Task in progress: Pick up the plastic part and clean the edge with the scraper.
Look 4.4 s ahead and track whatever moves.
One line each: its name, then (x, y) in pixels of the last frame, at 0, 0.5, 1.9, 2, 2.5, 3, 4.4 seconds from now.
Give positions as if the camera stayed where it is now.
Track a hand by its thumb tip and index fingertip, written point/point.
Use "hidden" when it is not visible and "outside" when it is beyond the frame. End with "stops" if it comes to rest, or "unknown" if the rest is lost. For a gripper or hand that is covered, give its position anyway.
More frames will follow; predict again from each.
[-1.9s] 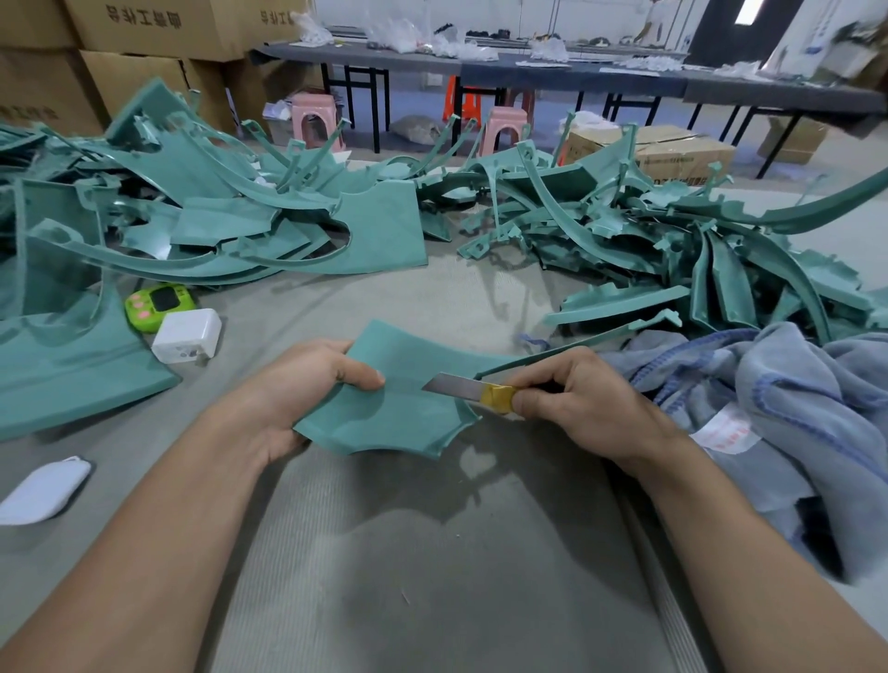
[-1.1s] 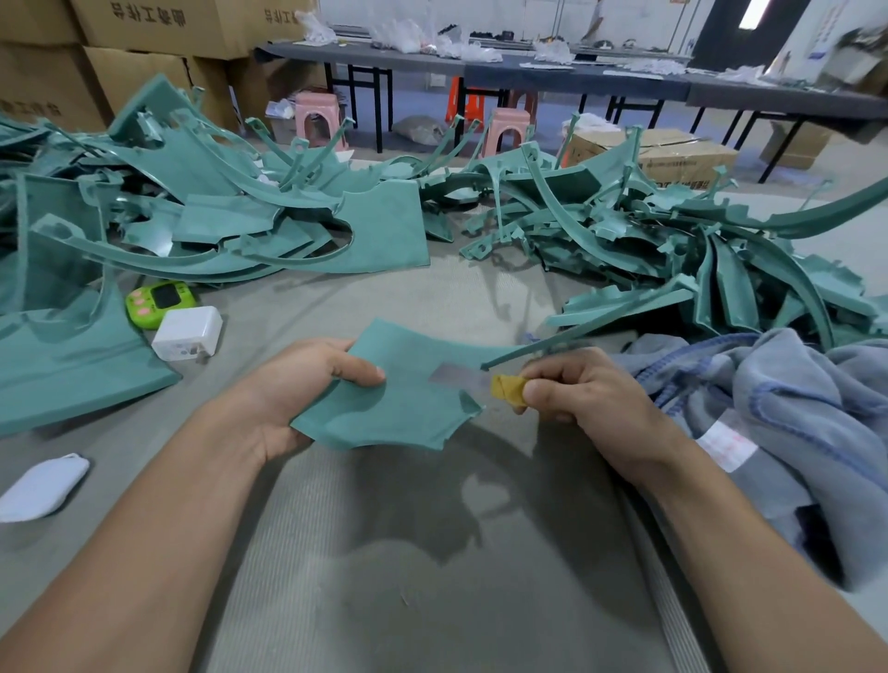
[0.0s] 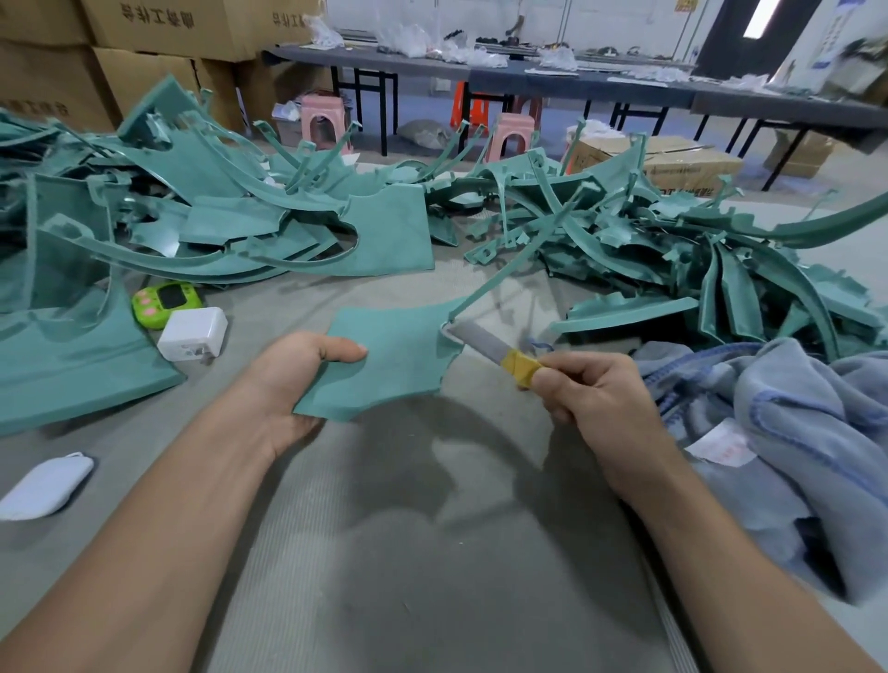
green plastic part with long arm: (393, 358) (390, 356) (400, 328) (399, 332) (477, 344) (418, 315) (438, 330)
yellow-handled scraper: (505, 357) (493, 361) (444, 367) (489, 334) (530, 305) (548, 304) (531, 307)
left hand: (361, 358)/(378, 355) (362, 359)/(376, 356) (360, 334)/(371, 350) (357, 330)/(370, 342) (397, 391)/(407, 271) (410, 332)/(403, 369) (398, 367)/(421, 335)
right hand: (528, 372)/(517, 380) (515, 374)/(503, 379) (466, 391)/(469, 411) (503, 366)/(496, 388) (523, 343)/(508, 354) (543, 344)/(529, 360) (514, 351)/(501, 368)

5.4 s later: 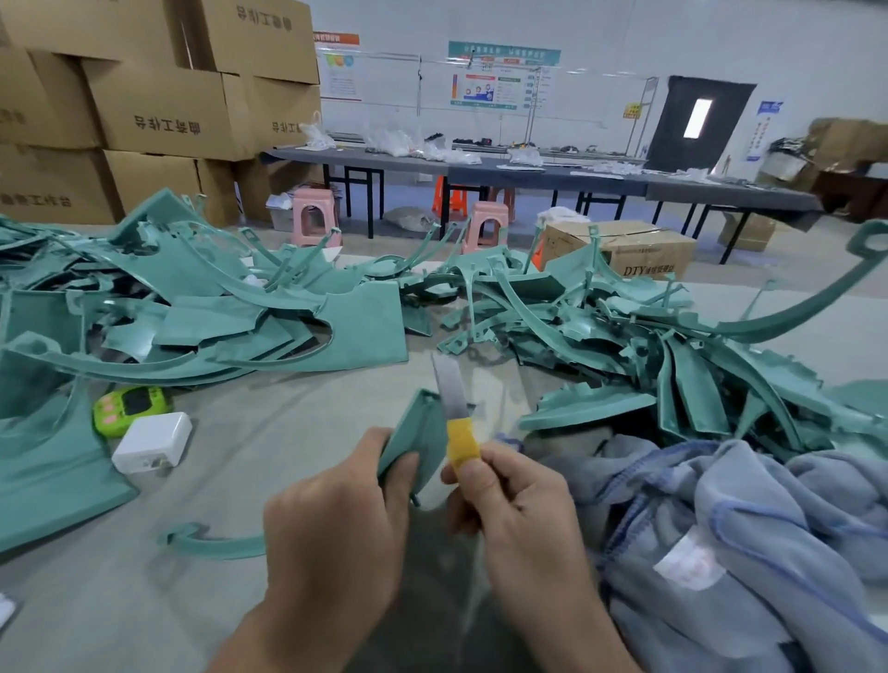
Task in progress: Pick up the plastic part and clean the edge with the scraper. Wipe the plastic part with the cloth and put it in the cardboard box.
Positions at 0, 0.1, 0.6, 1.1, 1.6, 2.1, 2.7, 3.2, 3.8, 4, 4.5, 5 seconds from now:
green plastic part with long arm: (416, 440) (421, 435) (421, 436) (416, 434) (464, 479) (437, 441) (369, 413) (422, 435) (421, 425) (373, 435) (412, 458) (400, 446)
yellow-handled scraper: (458, 419) (492, 439) (472, 416) (479, 448) (555, 422) (508, 437) (508, 507) stops
blue-gray cloth: (735, 548) (735, 548) (735, 548) (735, 548) (735, 548) (735, 548) (812, 542) (794, 566) (642, 584) (649, 555) (685, 552) (695, 540)
left hand: (406, 459)/(394, 459) (391, 445)/(384, 457) (407, 462)/(395, 461) (403, 455)/(383, 461) (416, 489)/(441, 461) (349, 419)/(404, 416) (356, 452)/(370, 426) (392, 454)/(412, 435) (355, 424)/(401, 440) (353, 432)/(396, 425) (367, 431)/(393, 479) (359, 436)/(375, 448)
right hand: (458, 455)/(444, 476) (492, 466)/(474, 483) (472, 454)/(454, 483) (482, 475)/(471, 494) (543, 452)/(516, 453) (494, 474)/(475, 487) (563, 458)/(568, 461) (566, 438)/(550, 425) (354, 537)/(367, 448) (368, 444)/(403, 378) (500, 407)/(498, 394) (587, 389)/(579, 420)

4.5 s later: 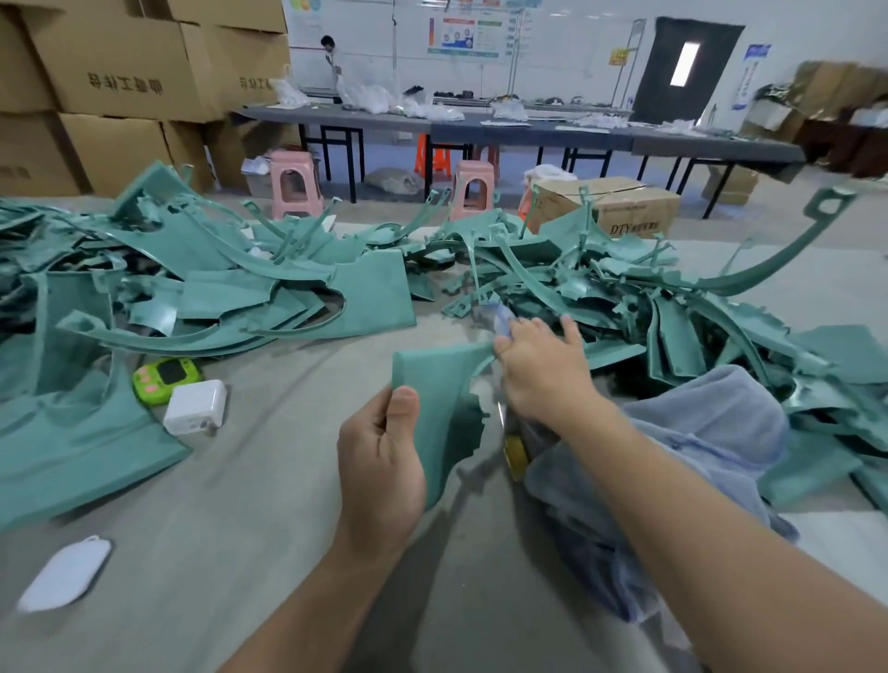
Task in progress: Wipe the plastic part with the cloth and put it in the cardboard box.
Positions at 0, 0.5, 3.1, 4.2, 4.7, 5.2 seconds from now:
green plastic part with long arm: (441, 405) (422, 398) hidden hidden (417, 436) (527, 496)
blue-gray cloth: (666, 472) (675, 457) (673, 504) (636, 490) (587, 474) (586, 439)
left hand: (401, 384)/(426, 422) (385, 391)/(401, 401) unknown
right hand: (507, 362)/(503, 351) (585, 341)/(580, 368) (513, 391)/(492, 392) (449, 373)/(438, 394) (535, 321)/(537, 327) (560, 482)/(540, 456)

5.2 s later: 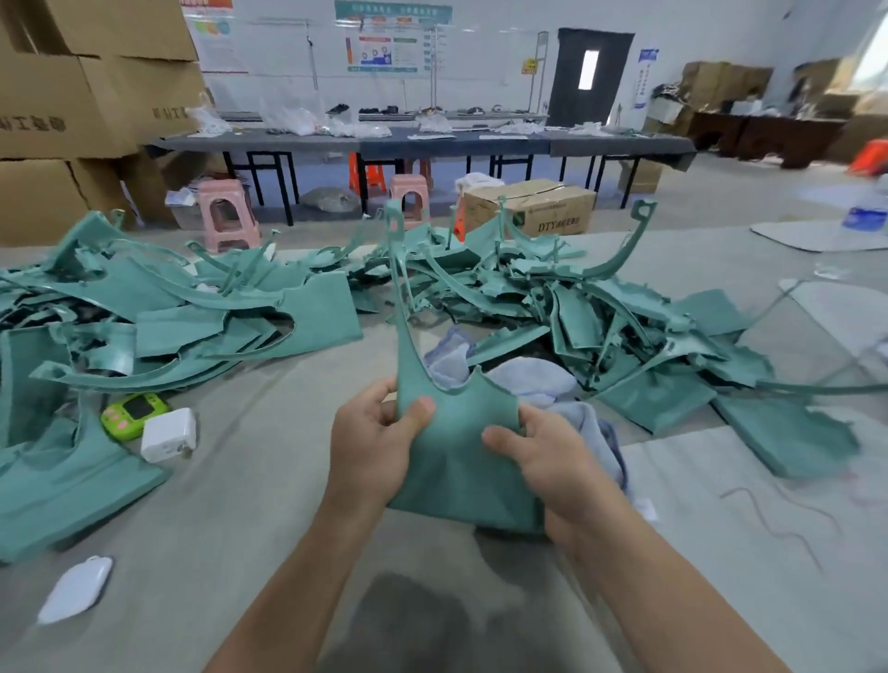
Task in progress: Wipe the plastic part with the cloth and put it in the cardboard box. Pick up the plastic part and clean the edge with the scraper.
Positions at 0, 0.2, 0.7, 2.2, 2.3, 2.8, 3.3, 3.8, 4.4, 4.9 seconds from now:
green plastic part with long arm: (461, 451) (531, 500) outside hidden hidden hidden hidden hidden hidden hidden
left hand: (425, 403)/(431, 389) (485, 407)/(492, 450) outside (768, 529)/(766, 527) (641, 466)/(623, 478) (291, 410)/(261, 374) (296, 400)/(264, 369) (317, 406)/(297, 390) stops
right hand: (484, 436)/(468, 420) (566, 495)/(545, 465) outside (828, 599)/(801, 555) (670, 521)/(663, 483) (330, 378)/(323, 351) (390, 359)/(386, 361) (438, 320)/(426, 323) (424, 256)/(412, 242) (444, 245)/(440, 255)

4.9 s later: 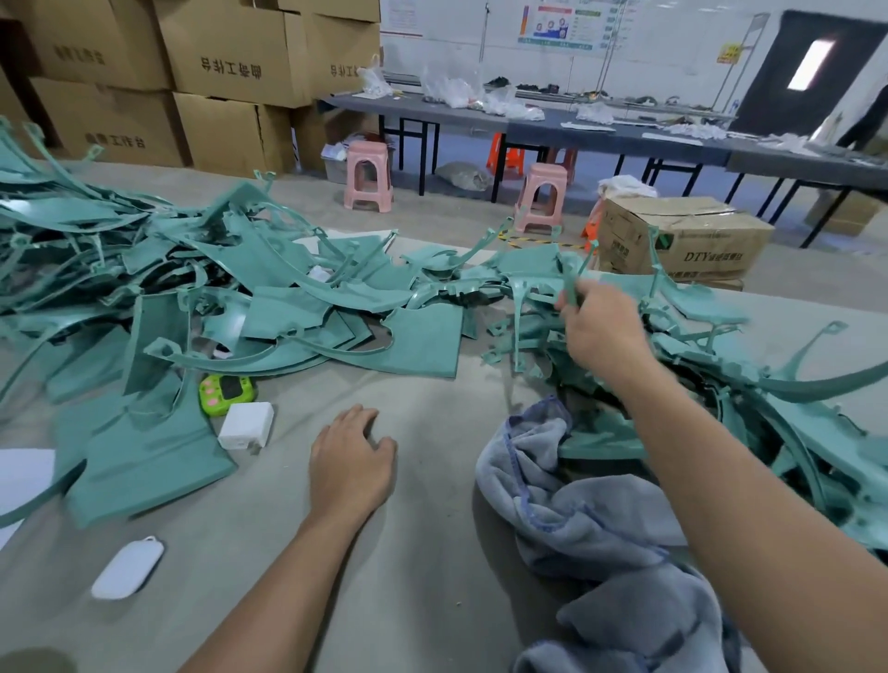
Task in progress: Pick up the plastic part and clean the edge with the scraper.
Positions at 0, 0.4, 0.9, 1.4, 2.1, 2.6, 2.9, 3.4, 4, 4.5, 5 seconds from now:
yellow-handled scraper: hidden hidden hidden hidden (547, 538) (529, 510) (547, 473) (500, 500) (506, 487) (509, 486) (518, 476)
blue-gray cloth: (604, 541) (604, 541) (604, 541) (604, 541) (706, 620) (722, 549) stops
green plastic part with long arm: (576, 364) (524, 419) (436, 388) (370, 453) (347, 449) (428, 467) (436, 463) (429, 458) (434, 455) (435, 475) (432, 465)
left hand: (383, 435)/(370, 406) (402, 438)/(407, 429) (418, 460)/(455, 447) (358, 520)/(364, 465) (349, 493)/(347, 451) (384, 513)/(414, 473) (405, 502)/(427, 460) (416, 503)/(421, 465) (426, 496)/(428, 463) (438, 507)/(456, 494) (431, 497)/(432, 488)
right hand: (574, 303)/(566, 313) (548, 259)/(552, 256) (624, 357)/(615, 379) (549, 434)/(530, 464) (790, 489)/(755, 386) (550, 515)/(561, 537) (547, 513)/(544, 532) (509, 528)/(512, 548) (513, 518)/(509, 536) (516, 518)/(507, 529) (527, 511)/(516, 521)

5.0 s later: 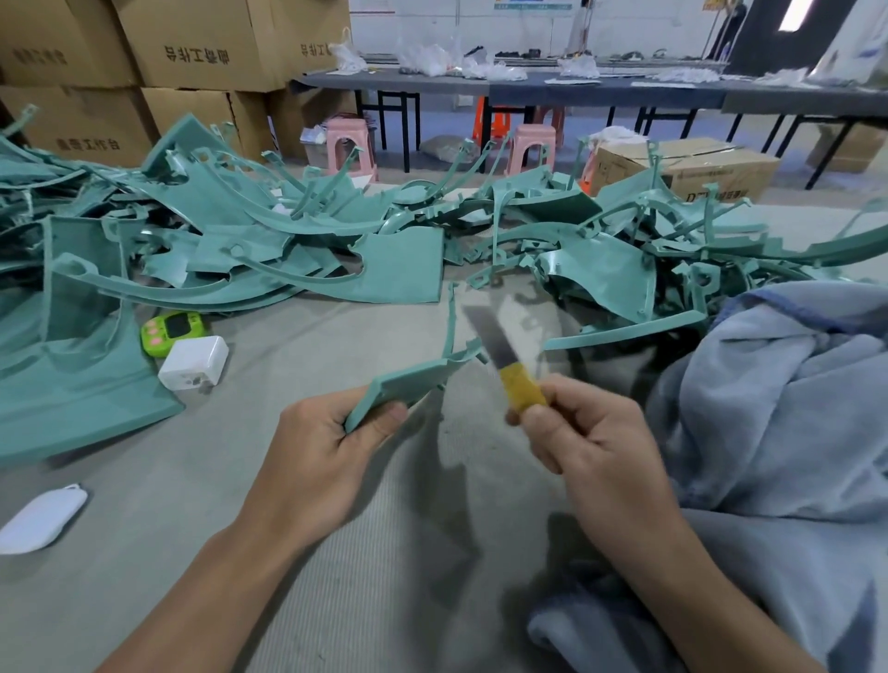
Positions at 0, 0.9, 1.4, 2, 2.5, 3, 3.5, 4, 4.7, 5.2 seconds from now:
yellow-handled scraper: (509, 366) (494, 405) (514, 378) (532, 371) (486, 407) (512, 397) (518, 407) (511, 414) (564, 380) (586, 379)
green plastic part with long arm: (411, 384) (381, 394) (393, 394) (401, 371) (432, 404) (435, 405) (430, 422) (432, 424) stops
left hand: (401, 402)/(405, 396) (339, 383)/(327, 329) (318, 419)/(365, 403) (376, 408)/(396, 367) (390, 438)/(432, 398) (381, 441)/(432, 399) (351, 459)/(417, 423) (356, 464)/(419, 427) (352, 459)/(422, 417) (346, 462)/(419, 419)
right hand: (524, 406)/(510, 422) (513, 426)/(529, 468) (529, 408)/(517, 438) (544, 400)/(538, 441) (507, 420)/(520, 462) (526, 416)/(543, 458) (531, 421)/(540, 449) (527, 424)/(539, 457) (578, 390)/(593, 437) (602, 383)/(609, 427)

